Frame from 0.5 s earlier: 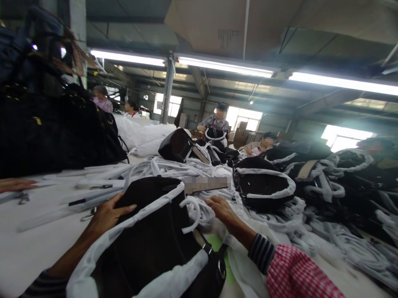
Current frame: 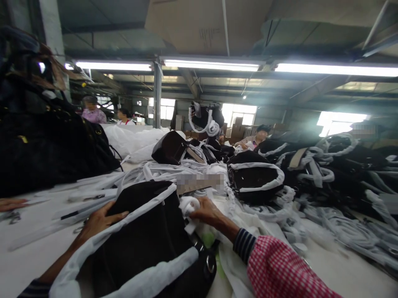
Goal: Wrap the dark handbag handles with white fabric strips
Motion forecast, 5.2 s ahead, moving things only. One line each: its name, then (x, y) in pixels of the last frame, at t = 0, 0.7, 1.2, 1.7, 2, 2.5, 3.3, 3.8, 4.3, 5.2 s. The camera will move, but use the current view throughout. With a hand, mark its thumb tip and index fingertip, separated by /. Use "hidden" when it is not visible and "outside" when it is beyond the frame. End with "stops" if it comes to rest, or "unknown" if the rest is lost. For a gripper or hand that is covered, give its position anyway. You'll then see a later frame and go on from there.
dark handbag with white-wrapped handles: (146, 242) (153, 256) (162, 252) stops
coiled strap wrapped in white fabric: (197, 219) (206, 232) (207, 229) (204, 216) (205, 219) (207, 221) (207, 225) (206, 225) (201, 222) (201, 224)
left hand: (125, 207)/(123, 202) (158, 226)/(172, 208) (199, 215)/(201, 212) unknown

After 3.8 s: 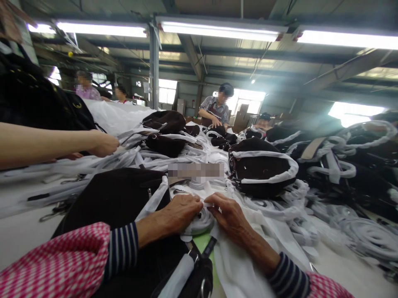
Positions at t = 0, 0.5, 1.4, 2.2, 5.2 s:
right hand: (211, 210)/(204, 209) (208, 213)/(200, 213) (204, 219)/(194, 218) (201, 221)/(195, 209) (200, 208)/(199, 196)

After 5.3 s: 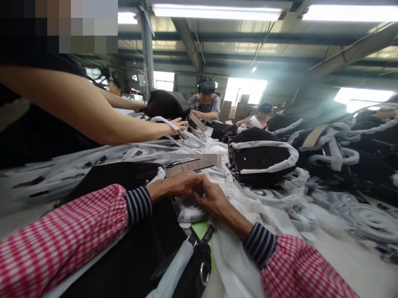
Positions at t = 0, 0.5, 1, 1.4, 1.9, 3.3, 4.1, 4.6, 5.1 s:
left hand: (192, 195)/(196, 197) (186, 193)/(190, 194) (183, 192)/(190, 194) (185, 191)/(190, 192) (187, 190)/(192, 192) (190, 197)/(190, 192) unknown
right hand: (197, 199)/(197, 186) (197, 197)/(194, 197) (192, 198)/(192, 200) (195, 200)/(194, 196) (197, 200)/(196, 200) (193, 199)/(199, 201) (198, 200)/(195, 200) (192, 204)/(191, 195) (195, 207)/(189, 200)

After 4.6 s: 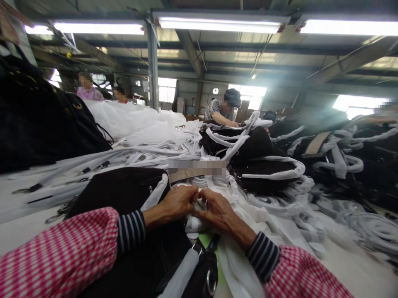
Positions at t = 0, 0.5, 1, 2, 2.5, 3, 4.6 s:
coiled strap wrapped in white fabric: (196, 220) (194, 214) (196, 213) (199, 213) (199, 214) (199, 216) (201, 207)
left hand: (191, 210)/(193, 202) (182, 207)/(191, 195) (190, 214)/(198, 197) (192, 233)/(203, 190) (190, 221)/(197, 196) (194, 221)/(196, 198) (186, 226)/(195, 196)
right hand: (197, 211)/(195, 202) (200, 214)/(193, 207) (201, 215)/(192, 201) (211, 205)/(201, 192) (200, 212)/(192, 199) (201, 214)/(195, 206) (197, 202)/(197, 194)

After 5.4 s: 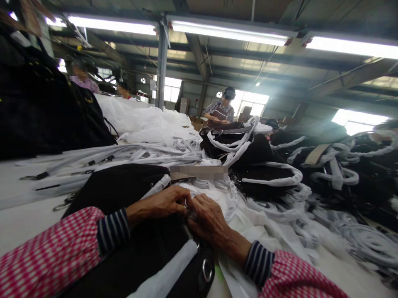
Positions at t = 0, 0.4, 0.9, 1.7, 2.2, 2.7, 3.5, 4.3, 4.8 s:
coiled strap wrapped in white fabric: (192, 212) (191, 207) (192, 207) (190, 211) (189, 212) (188, 211) (192, 216) (199, 208) (199, 204)
left hand: (186, 212)/(188, 209) (183, 210)/(186, 211) (180, 206)/(178, 208) (180, 217)/(181, 214) (180, 209)/(180, 211) (175, 207)/(175, 209) (186, 214)/(200, 216) (188, 215)/(187, 217) (185, 217)/(184, 220)
right hand: (191, 219)/(187, 209) (194, 219)/(192, 215) (196, 221)/(194, 218) (183, 227)/(185, 200) (182, 221)/(182, 207) (184, 222)/(188, 215) (185, 226)/(182, 196) (204, 222)/(199, 201) (202, 194)/(202, 191)

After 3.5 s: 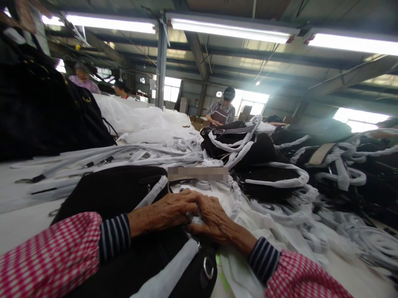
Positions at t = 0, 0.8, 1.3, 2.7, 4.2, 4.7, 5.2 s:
coiled strap wrapped in white fabric: (195, 219) (202, 211) (201, 206) (197, 206) (196, 191) stops
left hand: (189, 217)/(203, 220) (191, 219)/(189, 220) (187, 221)/(187, 224) (187, 224)/(192, 219) (192, 194)/(189, 198) (188, 198)/(192, 188) (190, 204)/(196, 198)
right hand: (188, 230)/(184, 199) (207, 226)/(202, 203) (205, 196)/(204, 193) unknown

